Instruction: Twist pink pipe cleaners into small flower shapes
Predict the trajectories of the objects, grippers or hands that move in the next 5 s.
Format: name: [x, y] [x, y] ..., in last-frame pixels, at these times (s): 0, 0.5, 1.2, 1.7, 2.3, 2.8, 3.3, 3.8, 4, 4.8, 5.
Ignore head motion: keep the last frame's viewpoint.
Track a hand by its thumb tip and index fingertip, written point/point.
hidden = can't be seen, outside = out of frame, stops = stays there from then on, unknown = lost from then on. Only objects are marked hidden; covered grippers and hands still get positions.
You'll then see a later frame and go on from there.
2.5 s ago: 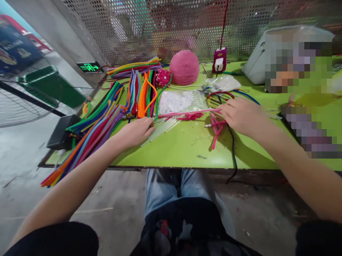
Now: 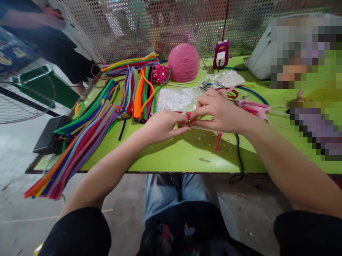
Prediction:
pink pipe cleaner: [189, 117] [190, 118] [187, 109] [184, 110] [192, 118] [184, 107] [193, 119] [184, 106] [187, 115] [185, 104] [188, 114]
clear plastic stick: [194, 127] [197, 126] [206, 103] [195, 103] [205, 122] [191, 98] [203, 123] [193, 99] [191, 115] [193, 100] [194, 114]
left hand: [188, 128]/[184, 130] [189, 129]/[187, 130] [184, 113]/[184, 117] [180, 109]/[177, 112] [188, 124]/[188, 124] [180, 105]/[176, 108] [186, 124]/[184, 126] [180, 105]/[175, 108] [181, 116]/[176, 118] [178, 108]/[174, 111] [181, 117]/[176, 119]
right hand: [189, 122]/[190, 123] [192, 122]/[191, 123] [187, 110]/[185, 113] [192, 115]/[191, 118] [194, 117]/[193, 117] [191, 114]/[187, 117] [194, 115]/[194, 116] [188, 115]/[187, 119] [194, 113]/[192, 117] [192, 113]/[190, 116] [196, 111]/[195, 115]

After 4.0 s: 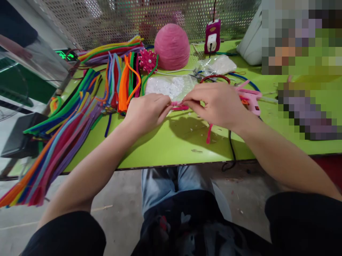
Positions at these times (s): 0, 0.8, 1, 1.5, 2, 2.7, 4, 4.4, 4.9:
pink pipe cleaner: [177, 105] [173, 93] [178, 104] [179, 94] [183, 95] [214, 69] [185, 83] [197, 78] [176, 107]
clear plastic stick: [181, 105] [181, 87] [184, 103] [197, 91] [198, 84] [155, 88] [136, 100] stops
left hand: [170, 106]/[165, 109] [167, 98]/[163, 101] [171, 108]/[166, 111] [170, 102]/[169, 103] [178, 105]/[171, 97] [147, 97]/[143, 96] [175, 100]/[175, 96] [179, 111]/[182, 109] [178, 113]/[176, 98]
right hand: [184, 103]/[182, 107] [181, 102]/[180, 106] [186, 101]/[185, 104] [185, 98]/[180, 105] [175, 106]/[174, 97] [196, 77]/[196, 74] [197, 69]/[201, 76] [205, 47]/[199, 70] [176, 112]/[174, 104]

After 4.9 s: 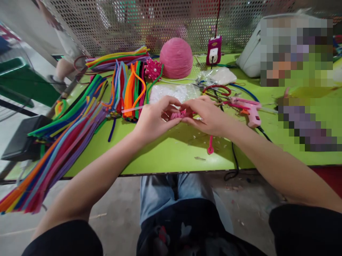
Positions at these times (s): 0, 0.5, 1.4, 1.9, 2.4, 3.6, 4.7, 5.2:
pink pipe cleaner: [181, 114] [187, 109] [193, 100] [190, 104] [191, 108] [189, 107] [184, 112] [185, 113]
clear plastic stick: [143, 108] [154, 106] [164, 97] [167, 101] [170, 103] [172, 107] [180, 111] hidden
left hand: [182, 120]/[181, 106] [157, 111]/[156, 106] [144, 100]/[150, 97] [152, 105]/[156, 102] [159, 106]/[158, 105] [165, 110]/[163, 110] [180, 114]/[184, 112] [177, 116]/[183, 115]
right hand: [180, 119]/[178, 112] [187, 110]/[185, 107] [197, 100]/[196, 101] [195, 103]/[193, 105] [192, 105]/[193, 104] [193, 106]/[192, 105] [185, 112]/[189, 113] [183, 118]/[188, 113]

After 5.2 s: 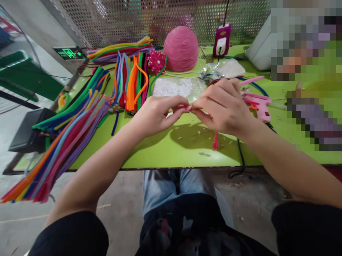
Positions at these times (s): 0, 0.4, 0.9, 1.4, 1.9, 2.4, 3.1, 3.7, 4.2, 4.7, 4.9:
pink pipe cleaner: [190, 107] [188, 105] [194, 109] [187, 92] [192, 104] [193, 106] [192, 104] [190, 91] [184, 93] [186, 100] [186, 107]
clear plastic stick: hidden hidden hidden [201, 83] [198, 104] [203, 108] [158, 111] [174, 121] stops
left hand: [182, 111]/[188, 109] [183, 107]/[185, 105] [187, 116]/[192, 114] [184, 94]/[183, 92] [184, 108]/[187, 106] [185, 111]/[189, 108] [167, 108]/[162, 91] [183, 93]/[183, 83] [190, 103]/[191, 92] [198, 104]/[196, 96] [199, 110]/[200, 100]
right hand: [189, 112]/[193, 108] [192, 106]/[196, 108] [192, 107]/[195, 107] [187, 103]/[189, 105] [196, 97]/[195, 102] [193, 99]/[194, 104] [197, 101]/[196, 101] [214, 67]/[220, 74] [200, 87]/[198, 90] [202, 96]/[194, 101] [194, 103]/[191, 100]

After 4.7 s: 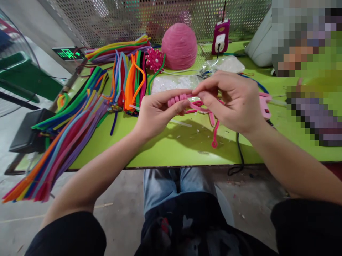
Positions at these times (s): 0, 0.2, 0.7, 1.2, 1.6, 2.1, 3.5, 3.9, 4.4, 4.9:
pink pipe cleaner: [183, 98] [183, 106] [186, 97] [187, 102] [188, 101] [185, 96] [185, 94] [189, 104] [192, 105] [189, 120]
left hand: [194, 102]/[193, 95] [196, 108]/[198, 98] [190, 99]/[181, 96] [194, 107]/[193, 102] [193, 98]/[181, 106] [166, 80]/[157, 88] unknown
right hand: [199, 94]/[191, 99] [191, 101]/[188, 98] [193, 90]/[197, 86] [190, 97]/[188, 102] [181, 103]/[182, 104] [182, 102]/[188, 104] [190, 102]/[195, 101] [184, 109]/[193, 106] [181, 98]/[190, 100] [179, 113]/[188, 116]

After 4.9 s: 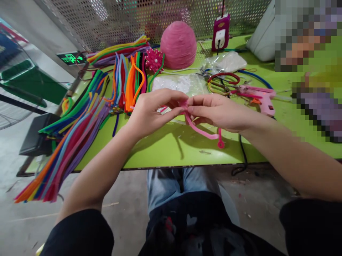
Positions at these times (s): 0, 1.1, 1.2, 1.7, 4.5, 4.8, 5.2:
pink pipe cleaner: [189, 119] [186, 104] [190, 108] [202, 93] [182, 108] [180, 107] [178, 98]
left hand: [184, 111]/[188, 102] [181, 101]/[178, 91] [183, 101]/[180, 93] [188, 104]/[185, 92] [181, 97]/[171, 105] [181, 97]/[173, 104] [182, 104]/[176, 100]
right hand: [178, 113]/[188, 116] [186, 112]/[180, 98] [183, 112]/[179, 101] [189, 103]/[186, 104] unknown

